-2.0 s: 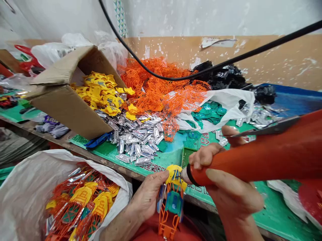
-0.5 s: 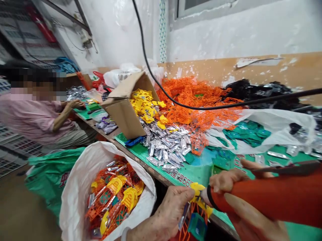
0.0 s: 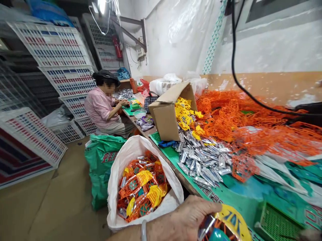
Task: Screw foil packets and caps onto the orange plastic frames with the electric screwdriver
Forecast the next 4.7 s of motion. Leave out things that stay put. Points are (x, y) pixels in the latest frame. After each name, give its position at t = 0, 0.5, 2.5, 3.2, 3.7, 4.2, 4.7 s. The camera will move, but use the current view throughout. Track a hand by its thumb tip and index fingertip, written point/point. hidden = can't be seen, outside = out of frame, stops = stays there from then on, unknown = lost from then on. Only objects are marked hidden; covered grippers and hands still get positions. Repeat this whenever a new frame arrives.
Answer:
orange frame assembly with yellow cover: (221, 229) (199, 235) hidden hidden hidden hidden hidden
orange plastic lattice frame: (243, 167) (243, 167) (243, 157) (238, 182) (230, 186) (235, 210) (237, 203)
teal plastic cap: hidden hidden hidden hidden (260, 187) (248, 205) (256, 213)
left hand: (221, 208)/(224, 211) (206, 208)/(214, 212) (252, 176)/(246, 169) (241, 174)/(250, 180) (233, 188)/(234, 177) (243, 194)/(242, 199) (250, 200)/(256, 202)

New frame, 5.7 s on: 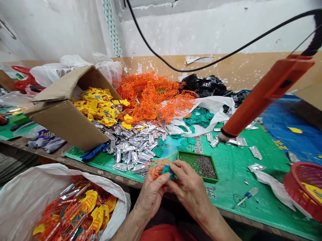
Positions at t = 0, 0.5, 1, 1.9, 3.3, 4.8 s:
orange electric screwdriver: (264, 95) (264, 95) (277, 84) (233, 132) (241, 135) (230, 148)
orange plastic lattice frame: (162, 171) (165, 177) (171, 184) (178, 186) stops
teal plastic cap: (168, 172) (167, 176) (173, 183) (179, 184) stops
left hand: (171, 172)/(170, 164) (172, 178)/(170, 170) (178, 184)/(176, 176) (184, 185)/(181, 180) (185, 184)/(181, 179) (187, 188)/(187, 184)

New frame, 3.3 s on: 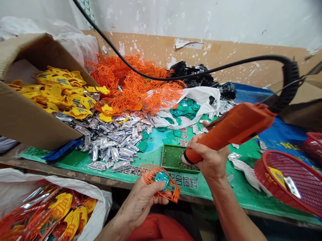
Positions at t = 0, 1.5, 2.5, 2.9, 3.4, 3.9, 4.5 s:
orange electric screwdriver: (229, 131) (218, 155) (235, 135) (230, 134) (229, 134) (249, 134) (244, 149)
left hand: (167, 181)/(164, 174) (170, 185)/(170, 179) (170, 182)/(168, 179) (170, 183)/(167, 179) (169, 181)/(166, 177) (164, 180)/(163, 172) (166, 179)/(164, 173)
right hand: (191, 142)/(194, 143) (182, 168)/(193, 136) (193, 143)/(198, 141) (192, 143)/(196, 144) (193, 144)/(195, 140) (203, 143)/(211, 127) (198, 158)/(213, 134)

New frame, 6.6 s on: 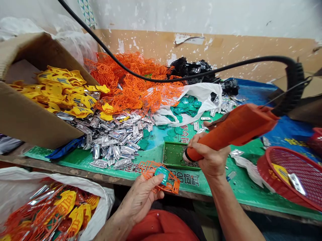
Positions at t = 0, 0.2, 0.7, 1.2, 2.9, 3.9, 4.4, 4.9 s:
orange electric screwdriver: (232, 131) (232, 131) (250, 134) (231, 158) (235, 138) (316, 72) stops
orange plastic lattice frame: (160, 177) (160, 177) (161, 178) (159, 179) (154, 185) (144, 177) (140, 174) (148, 197)
teal plastic cap: (162, 175) (162, 175) (161, 174) (160, 175) (155, 180) (149, 177) (147, 175) hidden
silver foil packet: hidden hidden hidden hidden hidden hidden (212, 140) (157, 187)
left hand: (166, 174)/(164, 173) (165, 174)/(163, 172) (163, 172)/(163, 169) (161, 172)/(163, 169) (160, 189)/(163, 180) unknown
right hand: (193, 142)/(197, 142) (192, 143)/(198, 142) (210, 145)/(220, 125) (196, 167)/(206, 132) (202, 142)/(213, 116) (199, 130)/(201, 126) (207, 141)/(207, 139) (150, 194)/(151, 192)

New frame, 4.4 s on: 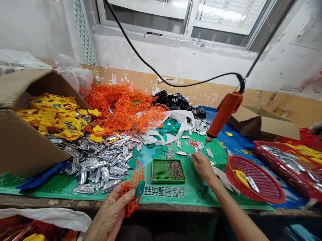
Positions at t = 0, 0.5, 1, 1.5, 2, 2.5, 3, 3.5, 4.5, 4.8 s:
orange plastic lattice frame: (133, 190) (141, 211) (146, 188) (147, 190) (155, 200) (159, 209) (158, 210) (152, 199) (152, 199) (152, 213)
teal plastic cap: (139, 191) hidden hidden hidden (157, 202) (155, 209) (155, 209) (152, 205) (149, 198) hidden
silver foil packet: (193, 155) (150, 199) (147, 199) (148, 207) hidden hidden hidden hidden hidden (153, 229)
left hand: (136, 187)/(137, 180) (147, 190)/(152, 194) (150, 208)/(158, 196) (149, 210)/(158, 199) (154, 221)/(166, 215) (156, 234)/(167, 229) (158, 234)/(167, 232) (152, 220)/(158, 215) (146, 212)/(151, 214) (151, 229)/outside
right hand: (189, 156)/(189, 155) (144, 206)/(144, 206) (150, 198)/(150, 197) (152, 205)/(156, 210) (164, 223)/(163, 218) outside/(169, 235) outside/(167, 236) (166, 217)/(157, 214) (163, 213)/(156, 207) (157, 226)/(156, 230)

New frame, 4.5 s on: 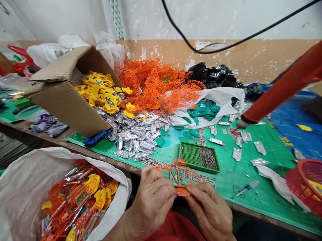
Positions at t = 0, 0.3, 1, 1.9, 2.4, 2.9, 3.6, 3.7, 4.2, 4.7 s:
orange electric screwdriver: (284, 87) (284, 87) (284, 87) (237, 120) (227, 121) (225, 121) (246, 110) (242, 111) (235, 113) (234, 114)
orange plastic lattice frame: (179, 179) (178, 191) (166, 185) (166, 176) stops
silver foil packet: hidden (178, 205) (169, 175) (168, 168) (169, 167) (169, 166) (171, 167) stops
left hand: (173, 189)/(178, 192) (176, 204)/(177, 214) (173, 179)/(176, 187) (173, 170)/(176, 168) (173, 169)/(175, 170) (174, 169)/(175, 172) (174, 172)/(179, 167) (173, 172)/(179, 168) (174, 171)/(181, 168) (175, 172)/(182, 169)
right hand: (189, 195)/(183, 188) (184, 205)/(181, 207) (274, 119)/outside (202, 134)/(207, 132) (195, 134)/(201, 133) (194, 134)/(199, 132) (211, 129)/(220, 109) (209, 132)/(219, 110) (195, 136)/(206, 111) (193, 138)/(203, 113)

